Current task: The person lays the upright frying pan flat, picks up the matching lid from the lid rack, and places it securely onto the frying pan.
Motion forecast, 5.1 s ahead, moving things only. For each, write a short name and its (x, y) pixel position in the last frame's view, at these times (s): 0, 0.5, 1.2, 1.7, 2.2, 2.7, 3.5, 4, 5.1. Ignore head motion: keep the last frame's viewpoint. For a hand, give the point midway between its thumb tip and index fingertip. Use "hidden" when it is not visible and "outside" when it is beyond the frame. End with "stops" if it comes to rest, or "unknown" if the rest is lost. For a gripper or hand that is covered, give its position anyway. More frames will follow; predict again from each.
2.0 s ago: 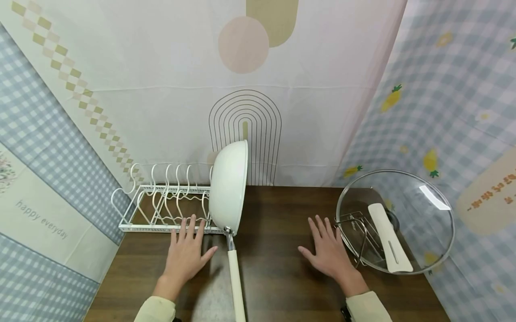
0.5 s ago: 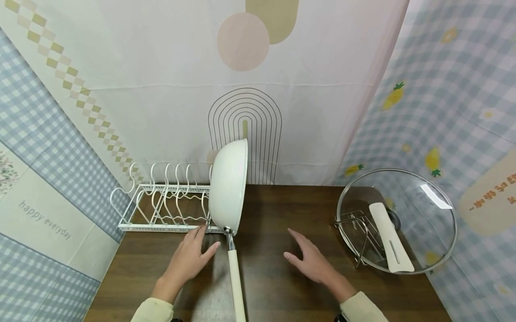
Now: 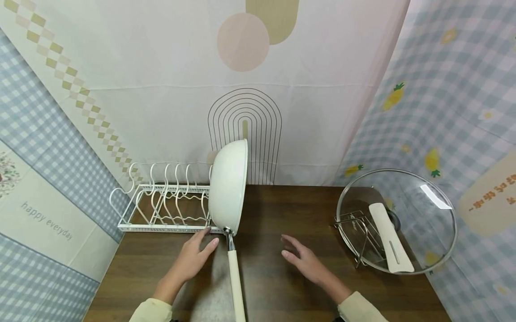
left hand: (215, 232) (220, 234) (226, 238) (229, 239) (235, 241) (241, 242) (244, 243) (243, 244) (242, 247)
right hand: (283, 242) (280, 245) (276, 248) (273, 253) (272, 256) (270, 260) (262, 269) (256, 273) (238, 284)

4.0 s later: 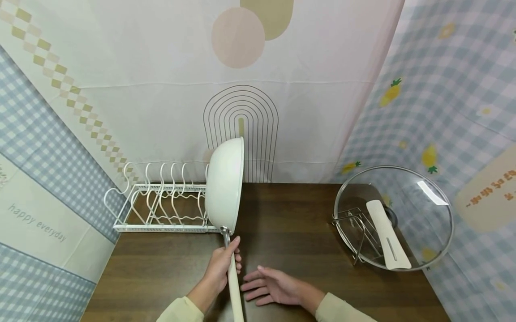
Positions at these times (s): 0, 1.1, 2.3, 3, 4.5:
right hand: (254, 272) (236, 284) (229, 295) stops

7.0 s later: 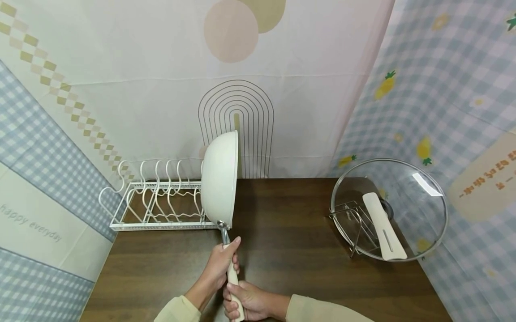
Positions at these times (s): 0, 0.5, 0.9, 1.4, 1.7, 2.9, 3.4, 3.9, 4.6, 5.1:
white frying pan with dark interior: (220, 182) (220, 182) (219, 180) (219, 180) (219, 180) (218, 177) (216, 175) (215, 172) (211, 167) (210, 164)

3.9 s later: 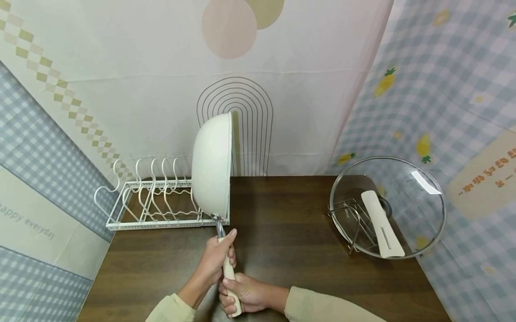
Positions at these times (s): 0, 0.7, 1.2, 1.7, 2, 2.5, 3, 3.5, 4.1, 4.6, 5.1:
white frying pan with dark interior: (212, 170) (208, 165) (207, 162) (206, 157) (206, 154) (208, 150) (218, 148) (227, 148) (232, 149) (236, 152) (240, 154)
left hand: (235, 239) (233, 236) (233, 235) (234, 234) (234, 234) (236, 234) (244, 232) (250, 233) (255, 231) (258, 231) (262, 230)
right hand: (228, 285) (228, 283) (228, 283) (229, 282) (229, 281) (231, 280) (237, 280) (243, 281) (246, 281) (252, 281) (257, 283)

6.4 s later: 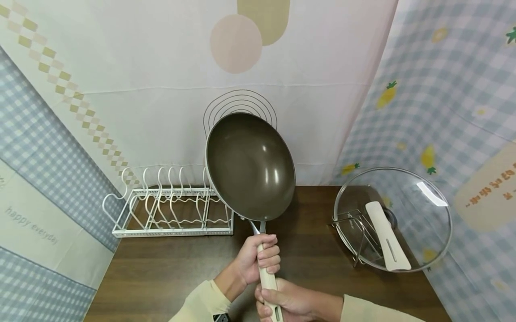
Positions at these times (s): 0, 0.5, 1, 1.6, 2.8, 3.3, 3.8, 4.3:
white frying pan with dark interior: (251, 170) (257, 174) (262, 177) (267, 181) (273, 185) stops
right hand: (265, 295) (265, 303) (264, 303) (265, 305) (265, 305) (264, 305) (275, 307) (291, 298)

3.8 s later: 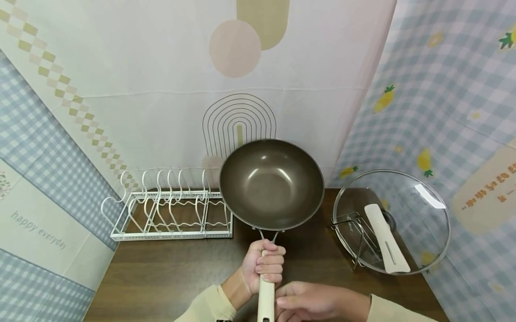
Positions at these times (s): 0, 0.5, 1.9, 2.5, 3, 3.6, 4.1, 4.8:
white frying pan with dark interior: (272, 187) (272, 187) (272, 187) (273, 187) (274, 187) (276, 188) (277, 191) (282, 192)
right hand: (275, 309) (290, 300) (314, 190) (325, 167) (324, 160) (317, 163) (320, 167) (327, 169)

